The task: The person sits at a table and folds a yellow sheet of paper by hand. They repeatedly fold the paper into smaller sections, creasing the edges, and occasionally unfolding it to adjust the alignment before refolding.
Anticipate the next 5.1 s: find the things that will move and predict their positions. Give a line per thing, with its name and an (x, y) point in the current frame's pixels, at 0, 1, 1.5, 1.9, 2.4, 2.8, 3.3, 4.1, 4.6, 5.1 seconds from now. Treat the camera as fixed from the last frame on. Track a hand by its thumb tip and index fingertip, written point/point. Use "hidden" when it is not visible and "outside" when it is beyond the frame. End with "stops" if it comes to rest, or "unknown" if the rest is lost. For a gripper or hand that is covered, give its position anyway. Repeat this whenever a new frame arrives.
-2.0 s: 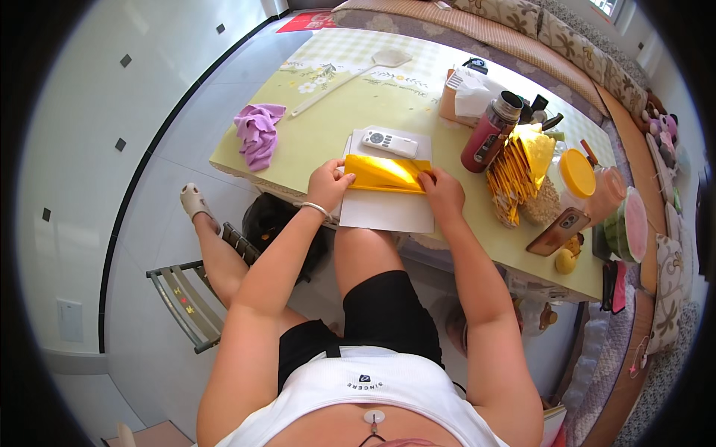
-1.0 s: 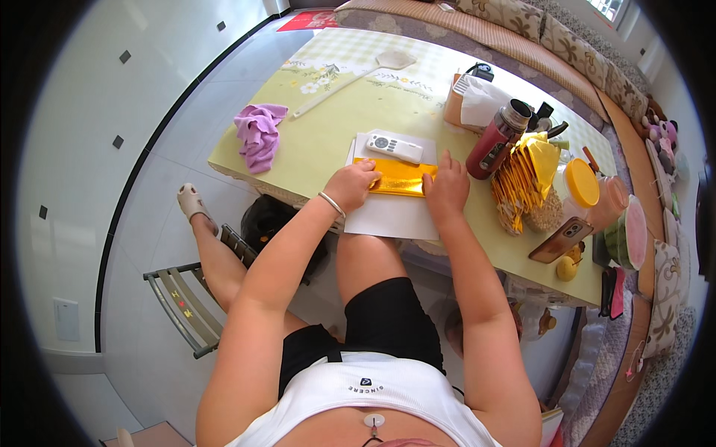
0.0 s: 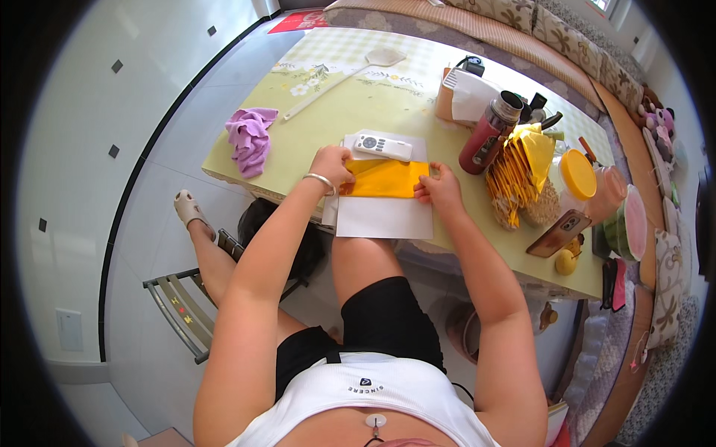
gold foil paper sheet: (384, 179) (385, 179) (385, 186) (384, 187) (380, 190) (387, 187) (399, 172) (390, 195) (386, 202) (384, 213)
left hand: (350, 176)/(345, 164) (346, 170)/(346, 171) (348, 183)/(341, 185) (346, 189)/(344, 178) (339, 197)/(354, 185) (372, 198)/(364, 188) (357, 156)/(367, 155) (382, 243)/(386, 207) (346, 233)/(351, 214) (360, 219)/(352, 216)
right hand: (420, 175)/(428, 165) (424, 170)/(424, 175) (425, 185)/(429, 193) (425, 191)/(430, 191) (408, 215)/(409, 189) (415, 195)/(414, 191) (421, 190)/(442, 138) (393, 238)/(388, 216) (409, 245)/(412, 245) (407, 228)/(412, 228)

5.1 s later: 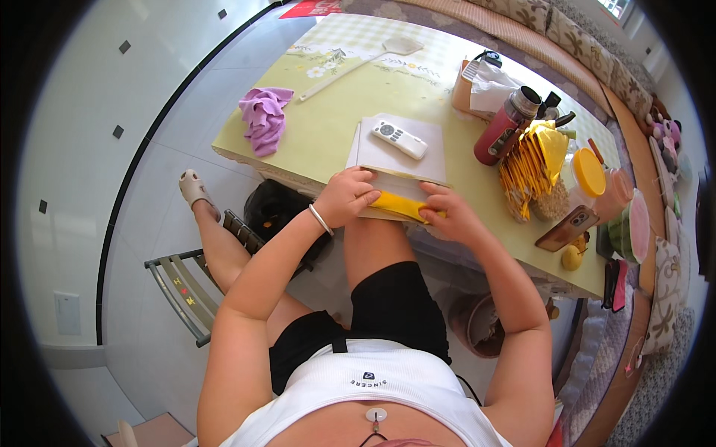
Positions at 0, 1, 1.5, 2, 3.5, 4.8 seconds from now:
gold foil paper sheet: (399, 198) (406, 187) (404, 186) (408, 182) (397, 181) (404, 183)
left hand: (376, 202)/(367, 199) (406, 236)/(405, 190) (399, 239)/(407, 195) (399, 212)/(402, 199) (360, 194)/(367, 186) (385, 182)/(381, 159)
right hand: (422, 214)/(427, 214) (436, 185)/(445, 191) (402, 230)/(412, 191) (433, 216)/(432, 206) (407, 240)/(400, 201) (404, 204)/(397, 184)

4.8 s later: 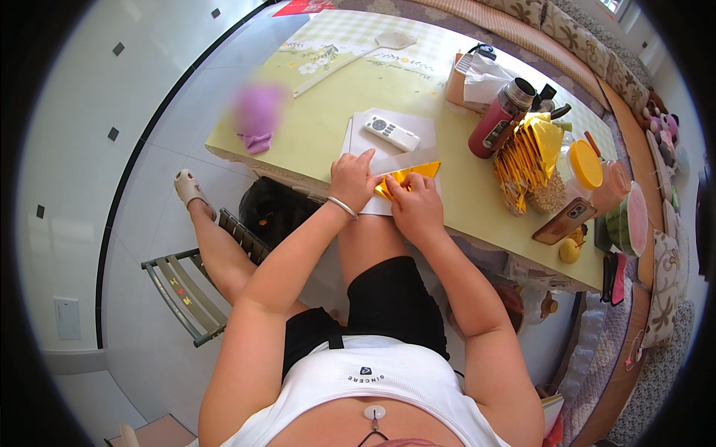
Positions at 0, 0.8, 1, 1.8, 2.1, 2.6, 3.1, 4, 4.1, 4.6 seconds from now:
gold foil paper sheet: (397, 178) (400, 184) (402, 188) (398, 214) (394, 198) (366, 208) (365, 232) (395, 250) (402, 245) (542, 144)
left hand: (378, 177)/(374, 154) (384, 181)/(385, 153) (382, 187)/(389, 175) (370, 218)/(371, 200) (352, 209)/(353, 205) (319, 221)/(321, 213) (320, 240)/(321, 228) (354, 263)/(354, 260) (361, 259)/(360, 257) (523, 161)/(519, 162)
right hand: (398, 198)/(390, 179) (418, 171)/(411, 143) (416, 183)/(403, 161) (432, 222)/(429, 204) (433, 212)/(433, 205) (416, 224)/(412, 217) (410, 243)/(407, 233) (443, 248)/(440, 245) (457, 245)/(451, 239) (511, 245)/(499, 243)

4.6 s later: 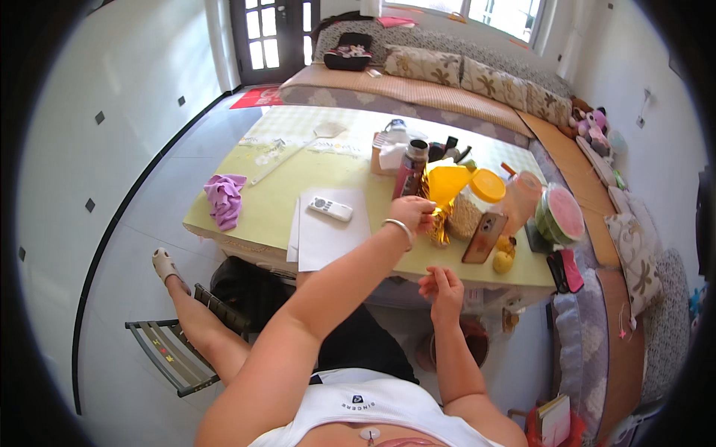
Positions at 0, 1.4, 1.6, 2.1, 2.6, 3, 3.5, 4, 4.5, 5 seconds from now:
white remote control: (330, 208) (330, 206) (333, 192) stops
left hand: (434, 201)/(431, 203) (309, 280)/(316, 260) (308, 276)/(314, 260) (305, 244)/(305, 244) (311, 229)/(298, 215) (312, 231)/(300, 216) (326, 237)/(331, 227) (316, 252)/(305, 226) (303, 221)/(302, 217) (305, 227)/(304, 229)
right hand: (441, 268)/(431, 270) (346, 220)/(343, 201) (347, 203)/(343, 189) (368, 232)/(362, 223) (368, 226)/(375, 231) (367, 227)/(377, 231) (367, 226)/(377, 215) (360, 252)/(368, 227) (365, 221)/(371, 211) (369, 218)/(370, 224)

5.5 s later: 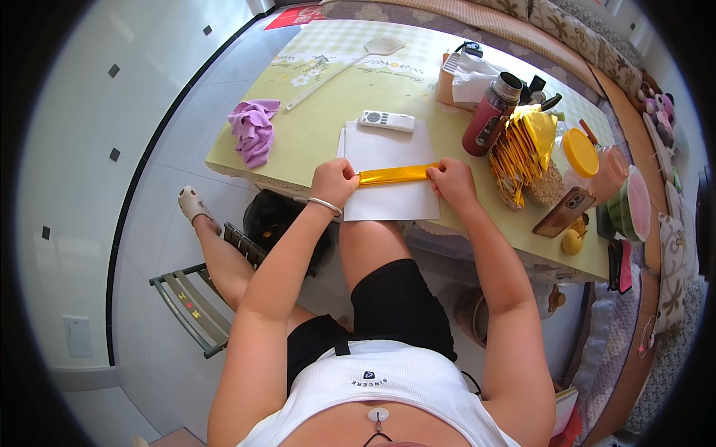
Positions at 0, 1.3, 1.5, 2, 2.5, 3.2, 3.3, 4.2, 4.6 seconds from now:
gold foil paper sheet: (395, 174) (407, 149) (403, 124) (385, 196) (389, 192) (390, 186) (387, 182) stops
left hand: (355, 178)/(350, 177) (391, 153)/(390, 155) (369, 134)/(379, 132) (374, 197)/(377, 179) (356, 204)/(358, 202) (364, 183)/(359, 176) (359, 178)/(353, 177) (397, 228)/(389, 183) (383, 229)/(380, 185)
right hand: (430, 170)/(434, 176) (428, 158)/(431, 138) (431, 158)/(449, 117) (420, 205)/(422, 202) (410, 195)/(417, 194) (412, 179)/(419, 182) (412, 177)/(420, 178) (411, 171)/(419, 163) (395, 216)/(401, 182)

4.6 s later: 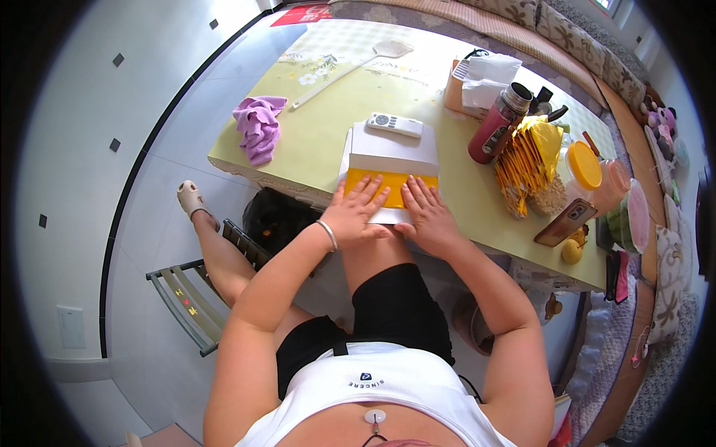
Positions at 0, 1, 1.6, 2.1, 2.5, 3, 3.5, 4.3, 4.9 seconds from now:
gold foil paper sheet: (392, 182) (385, 166) (390, 171) (392, 181) (392, 179) (386, 181) (389, 182) (387, 182) (398, 186)
left hand: (386, 232)/(384, 188) (398, 187)/(391, 192) (372, 191)/(374, 188) (360, 202)/(367, 193) (363, 199)/(366, 194) (363, 184)/(357, 182) (368, 174)/(360, 175) (376, 185)/(371, 178) (379, 176)/(385, 164)
right hand: (399, 220)/(406, 186) (423, 179)/(430, 174) (390, 228)/(392, 186) (407, 218)/(402, 201) (407, 212)/(406, 202) (386, 201)/(396, 202) (391, 195)/(396, 191) (390, 196)/(390, 173) (418, 173)/(408, 146)

